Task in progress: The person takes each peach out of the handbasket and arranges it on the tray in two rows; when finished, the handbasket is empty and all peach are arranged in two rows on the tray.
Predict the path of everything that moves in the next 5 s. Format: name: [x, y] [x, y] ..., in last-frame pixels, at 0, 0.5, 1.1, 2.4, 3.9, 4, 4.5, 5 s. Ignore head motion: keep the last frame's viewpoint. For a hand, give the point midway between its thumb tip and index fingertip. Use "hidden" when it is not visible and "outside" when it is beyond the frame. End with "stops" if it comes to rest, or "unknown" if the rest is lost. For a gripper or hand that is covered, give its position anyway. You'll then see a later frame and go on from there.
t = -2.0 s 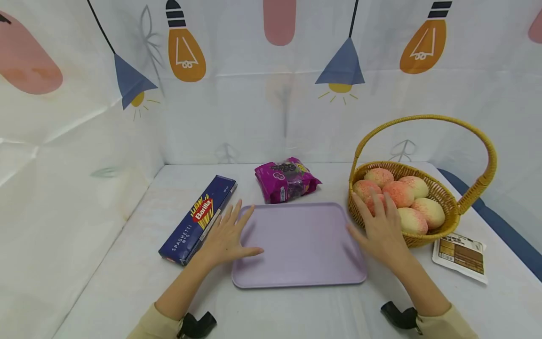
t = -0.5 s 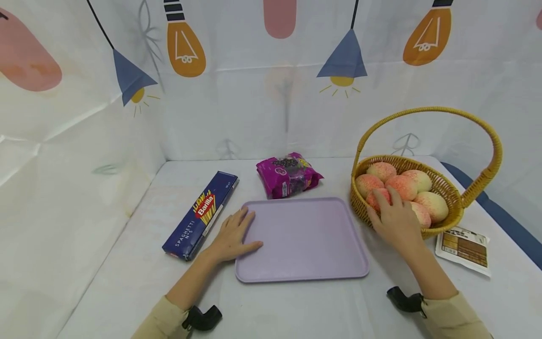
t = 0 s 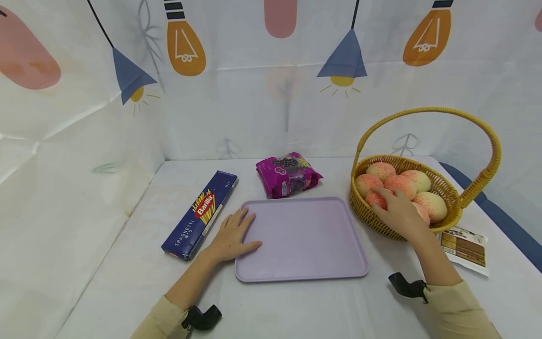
pink and yellow peach: [378, 201] [379, 200] [380, 194] [328, 189] [275, 201] [273, 204] stops
right hand: [377, 196] [373, 202] [373, 200] [326, 197] [268, 205] [267, 208] [263, 211] [264, 213]

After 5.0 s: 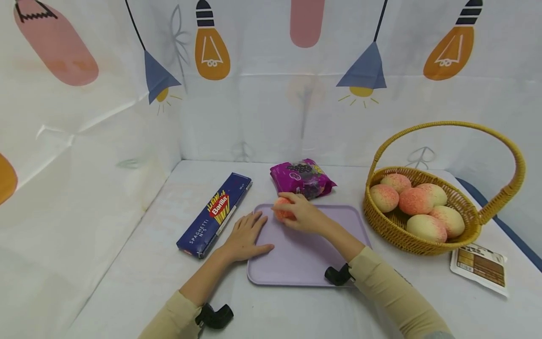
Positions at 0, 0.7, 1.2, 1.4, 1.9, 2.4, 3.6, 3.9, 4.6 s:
right hand: [279, 217] [287, 210] [312, 202] [323, 200] [341, 198] [358, 197] [398, 197] [406, 198] [410, 199]

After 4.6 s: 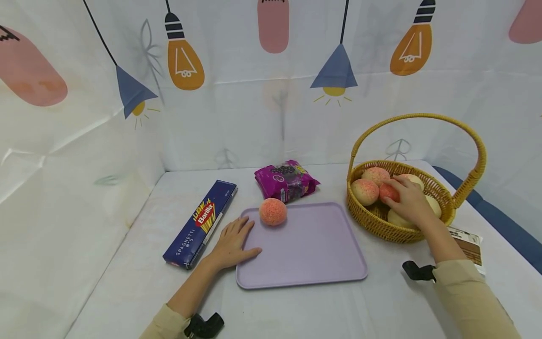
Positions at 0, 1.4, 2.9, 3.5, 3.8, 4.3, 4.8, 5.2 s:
pink and yellow peach: [392, 192] [391, 189] [374, 182] [354, 185] [343, 189] [325, 197] [314, 207] [304, 215]
right hand: [388, 191] [386, 192] [369, 186] [350, 189] [338, 192] [320, 200] [307, 210] [296, 215]

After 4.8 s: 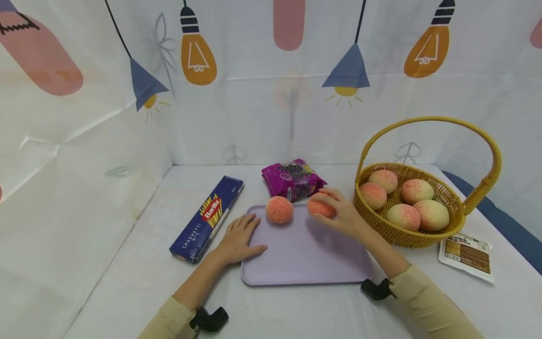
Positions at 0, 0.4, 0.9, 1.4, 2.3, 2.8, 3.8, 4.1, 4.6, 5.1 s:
pink and yellow peach: [322, 207] [311, 214] [308, 218] [310, 215] [310, 211] stops
right hand: [314, 210] [303, 215] [303, 214] [306, 209] [306, 212] [305, 213] [311, 210] [318, 208] [332, 199] [354, 188]

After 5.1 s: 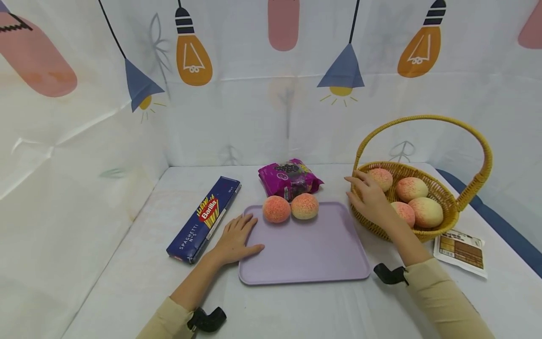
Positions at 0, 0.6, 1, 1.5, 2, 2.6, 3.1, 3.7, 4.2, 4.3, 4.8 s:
pink and yellow peach: [368, 193] [367, 191] [367, 193] [368, 193] [368, 193] [370, 188] [371, 184] [355, 185] [340, 192] [338, 195] [333, 201]
right hand: [350, 187] [363, 188] [361, 196] [362, 194] [362, 193] [367, 189] [368, 186] [351, 188] [336, 195] [334, 199] [329, 206]

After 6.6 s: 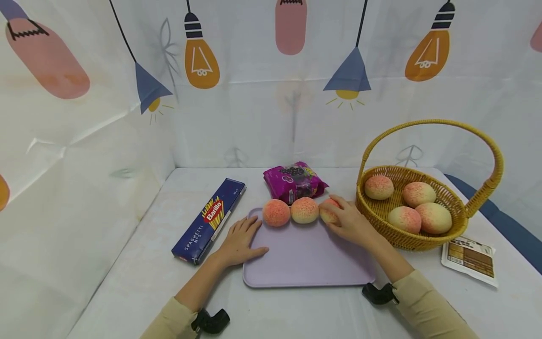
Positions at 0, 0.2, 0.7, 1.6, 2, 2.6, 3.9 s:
right hand: [326, 217] [327, 216] [329, 215] [357, 205] [370, 206] [400, 209] [390, 218]

